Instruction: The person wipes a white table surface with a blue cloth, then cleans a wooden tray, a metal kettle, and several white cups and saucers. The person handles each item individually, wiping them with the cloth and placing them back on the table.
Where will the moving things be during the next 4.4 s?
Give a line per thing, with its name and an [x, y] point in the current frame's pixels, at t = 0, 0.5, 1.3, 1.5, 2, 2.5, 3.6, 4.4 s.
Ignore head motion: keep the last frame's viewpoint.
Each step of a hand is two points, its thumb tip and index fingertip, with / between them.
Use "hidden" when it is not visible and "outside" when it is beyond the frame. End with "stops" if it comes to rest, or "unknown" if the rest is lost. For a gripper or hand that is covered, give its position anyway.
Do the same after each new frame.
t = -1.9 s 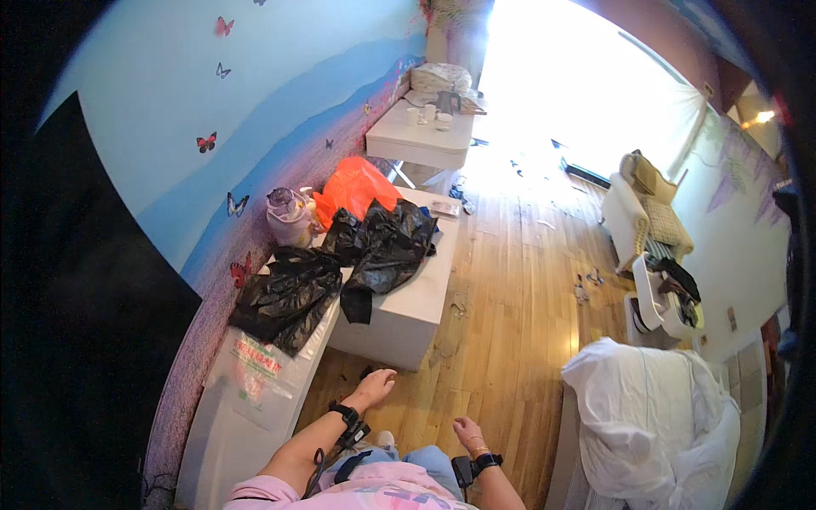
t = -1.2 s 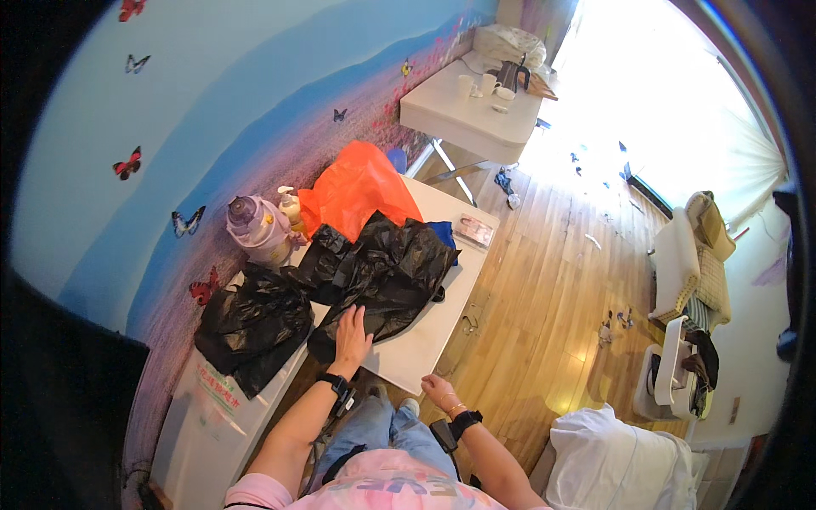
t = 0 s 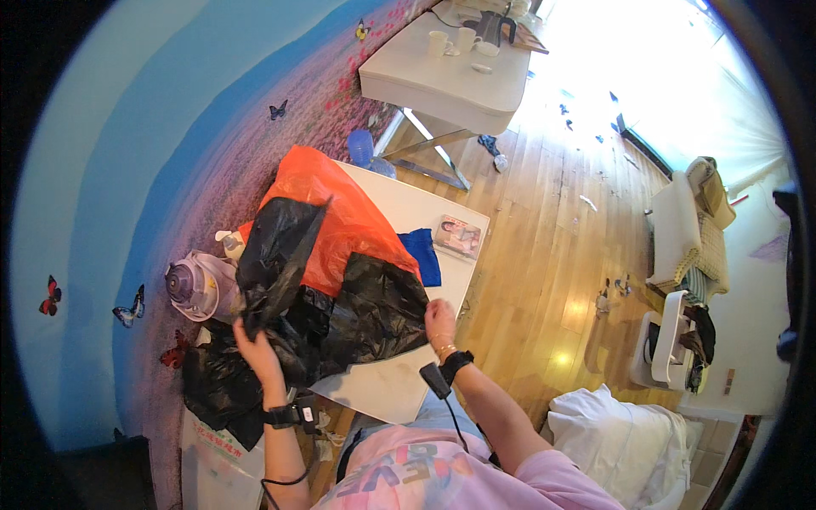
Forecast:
blue cloth: [422, 256] [417, 251] [427, 320] [409, 365] [459, 384] [610, 413] [604, 255] [585, 224]
large black plastic bag: [319, 300] [343, 292] [356, 290] stops
left hand: [258, 326]/[244, 313] [353, 340]/[327, 321] [380, 327]/[359, 290] [389, 354]/[391, 336] [424, 367]/[425, 358] [594, 392]/[594, 370] [567, 267]/[564, 258] [558, 240]/[552, 231]
right hand: [429, 306]/[431, 305] [423, 278]/[431, 275] [460, 306]/[453, 289] [470, 320]/[446, 309] [479, 371]/[468, 360] [610, 407]/[619, 392] [603, 274]/[604, 265] [585, 236]/[580, 223]

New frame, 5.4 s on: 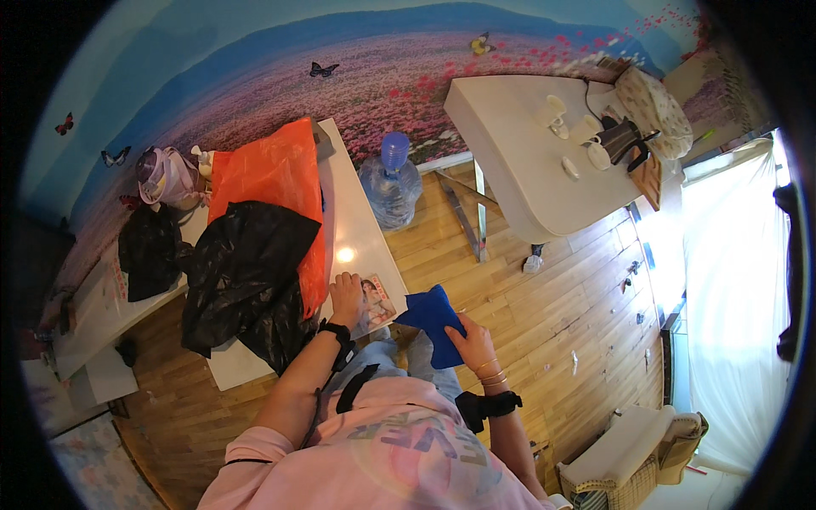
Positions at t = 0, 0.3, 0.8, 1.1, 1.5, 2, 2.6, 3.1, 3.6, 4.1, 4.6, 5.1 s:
blue cloth: [433, 321] [443, 292] [474, 232] [502, 225] [539, 233] [508, 223] [477, 264] [551, 199] [568, 198] [561, 175] [516, 130] [503, 129]
clear acrylic sign with picture card: [374, 302] [369, 278] [426, 260] [476, 243] [496, 213] [491, 225] [500, 188] [571, 155] [595, 160] [569, 139] [507, 100] [483, 80]
left hand: [367, 300]/[354, 283] [365, 273]/[354, 269] [438, 240]/[444, 232] [454, 237]/[461, 229] [459, 206]/[466, 197] [464, 220]/[466, 211] [461, 157]/[462, 165] [538, 131]/[540, 132] [569, 134]/[570, 141] [547, 122]/[546, 130] [489, 87]/[489, 96] [466, 76]/[466, 86]
right hand: [446, 328]/[451, 318] [457, 298]/[463, 289] [452, 267]/[465, 233] [501, 243]/[523, 222] [536, 239]/[548, 227] [515, 226]/[519, 219] [506, 222]/[480, 224] [555, 190]/[553, 183] [574, 191]/[573, 184] [556, 186]/[568, 165] [513, 131]/[521, 119] [479, 128]/[487, 113]

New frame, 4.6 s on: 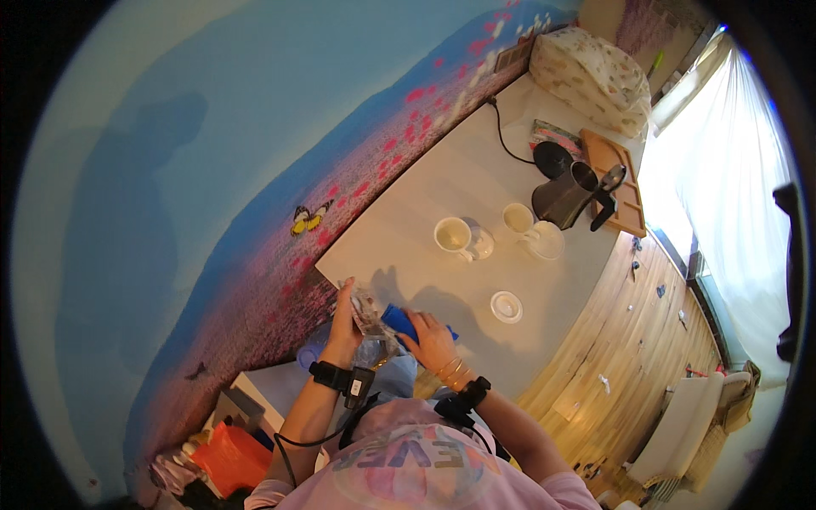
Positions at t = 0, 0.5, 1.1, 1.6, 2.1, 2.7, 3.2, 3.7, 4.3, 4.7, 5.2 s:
blue cloth: [408, 325] [406, 283] [415, 257] [415, 257] [407, 262] [396, 280] [382, 282] [383, 277] [422, 308] [441, 319] [442, 330]
clear acrylic sign with picture card: [370, 319] [337, 269] [365, 252] [388, 235] [379, 201] [409, 179] stops
left hand: [350, 281]/[360, 279] [326, 252]/[337, 256] [356, 233]/[365, 233] [377, 261]/[375, 252] [363, 229]/[362, 235] [389, 211]/[386, 201] [375, 303]/[365, 269] [384, 304]/[368, 263] [414, 337]/[413, 289] [426, 323]/[429, 284] [448, 262]/[460, 220]
right hand: [403, 336]/[407, 307] [377, 306]/[377, 277] [378, 279]/[379, 269] [396, 269]/[391, 263] [388, 263]/[396, 240] [363, 294]/[370, 261] [360, 292]/[361, 266] [364, 285]/[366, 260] [404, 310]/[409, 284] [410, 332]/[425, 297] [429, 334]/[429, 310]

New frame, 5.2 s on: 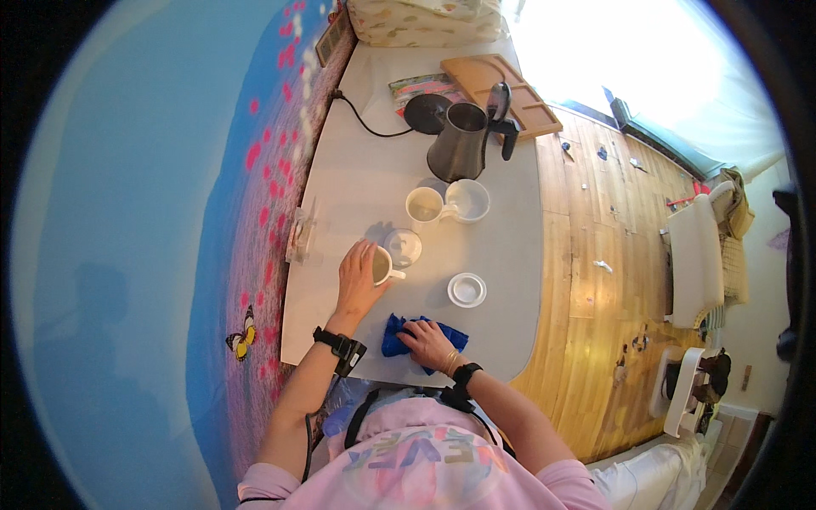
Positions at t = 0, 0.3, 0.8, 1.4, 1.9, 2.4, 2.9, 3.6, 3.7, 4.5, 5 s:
blue cloth: [423, 340] [431, 305] [395, 292] [425, 304] [429, 313] [430, 301] [449, 312] [475, 356] [475, 357] [506, 296] [507, 297]
white mug: [377, 265] [381, 274] [376, 288] [397, 288] [398, 305] [414, 300] [423, 308] [430, 294] stops
left hand: [387, 283]/[371, 241] [390, 294]/[380, 246] [391, 309]/[372, 268] [401, 315]/[400, 268] [400, 331]/[405, 295] [407, 311]/[407, 290] [412, 310]/[423, 298] [386, 307]/[384, 309] [385, 332]/[384, 336] [521, 324]/[511, 292] [534, 319]/[511, 290]
right hand: [414, 353]/[400, 334] [433, 313]/[437, 287] [391, 295]/[405, 268] [420, 292]/[416, 288] [422, 300]/[419, 292] [433, 296]/[439, 282] [451, 306]/[459, 295] [454, 365]/[472, 337] [456, 369]/[470, 339] [504, 314]/[500, 290] [513, 316]/[505, 292]

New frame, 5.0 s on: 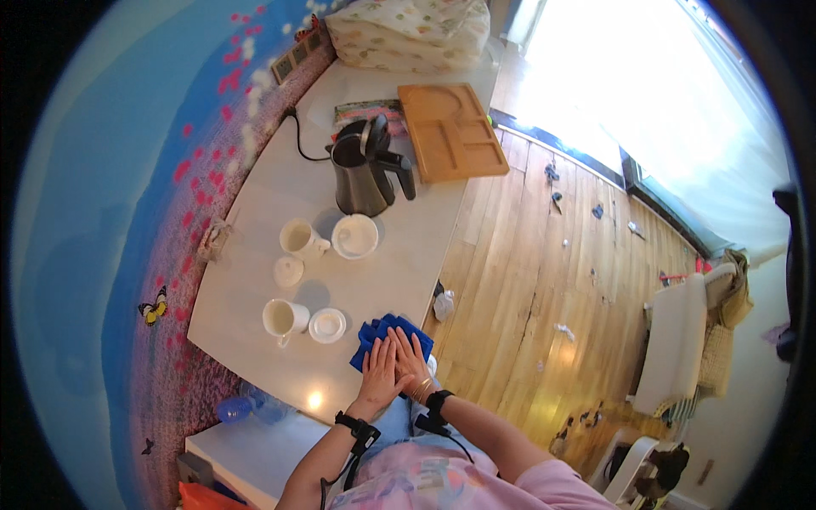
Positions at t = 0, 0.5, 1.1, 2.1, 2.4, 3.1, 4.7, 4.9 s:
blue cloth: [390, 343] [399, 321] [423, 244] [449, 139] [435, 142] [448, 157] [446, 131] [443, 142]
left hand: [412, 374]/[393, 337] [422, 350]/[399, 314] [440, 260]/[414, 240] [432, 181]/[413, 170] [422, 195]/[411, 190] [419, 200]/[414, 193] [425, 188]/[417, 185] [421, 187]/[414, 183]
right hand: [388, 364]/[384, 338] [398, 341]/[391, 315] [421, 265]/[408, 248] [451, 154]/[438, 142] [435, 161]/[420, 149] [451, 178]/[434, 172] [448, 153]/[433, 146] [447, 163]/[432, 157]

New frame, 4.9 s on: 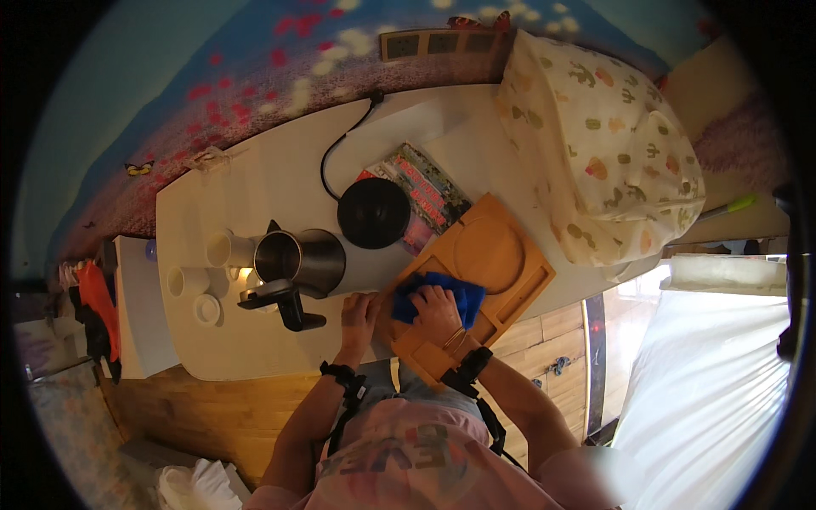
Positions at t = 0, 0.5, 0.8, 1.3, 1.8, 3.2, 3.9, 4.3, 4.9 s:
blue cloth: [437, 300] [440, 289] [440, 289] [440, 289] [440, 289] [442, 279] [428, 298] [445, 290] [436, 342]
round black kettle base: [374, 213] [374, 213] [374, 212] [383, 215] [396, 208] stops
white sheet of paper: [404, 124] [412, 124] [412, 128] [473, 133] [491, 138] [491, 138] hidden hidden hidden
left hand: [376, 303]/[375, 294] [387, 270]/[381, 255] [385, 221]/[347, 206] [397, 222]/[362, 198] [387, 242]/[370, 218] [376, 298]/[363, 282] [374, 295]/[360, 280] [374, 292]/[361, 270] [399, 295]/[400, 269]
right hand: [418, 317]/[413, 296] [387, 159]/[380, 141] [375, 138]/[370, 129] [440, 119]/[438, 106] [432, 228]/[429, 212] [419, 284]/[419, 261] [408, 315]/[406, 294] [428, 293]/[427, 275] [410, 355]/[412, 335]

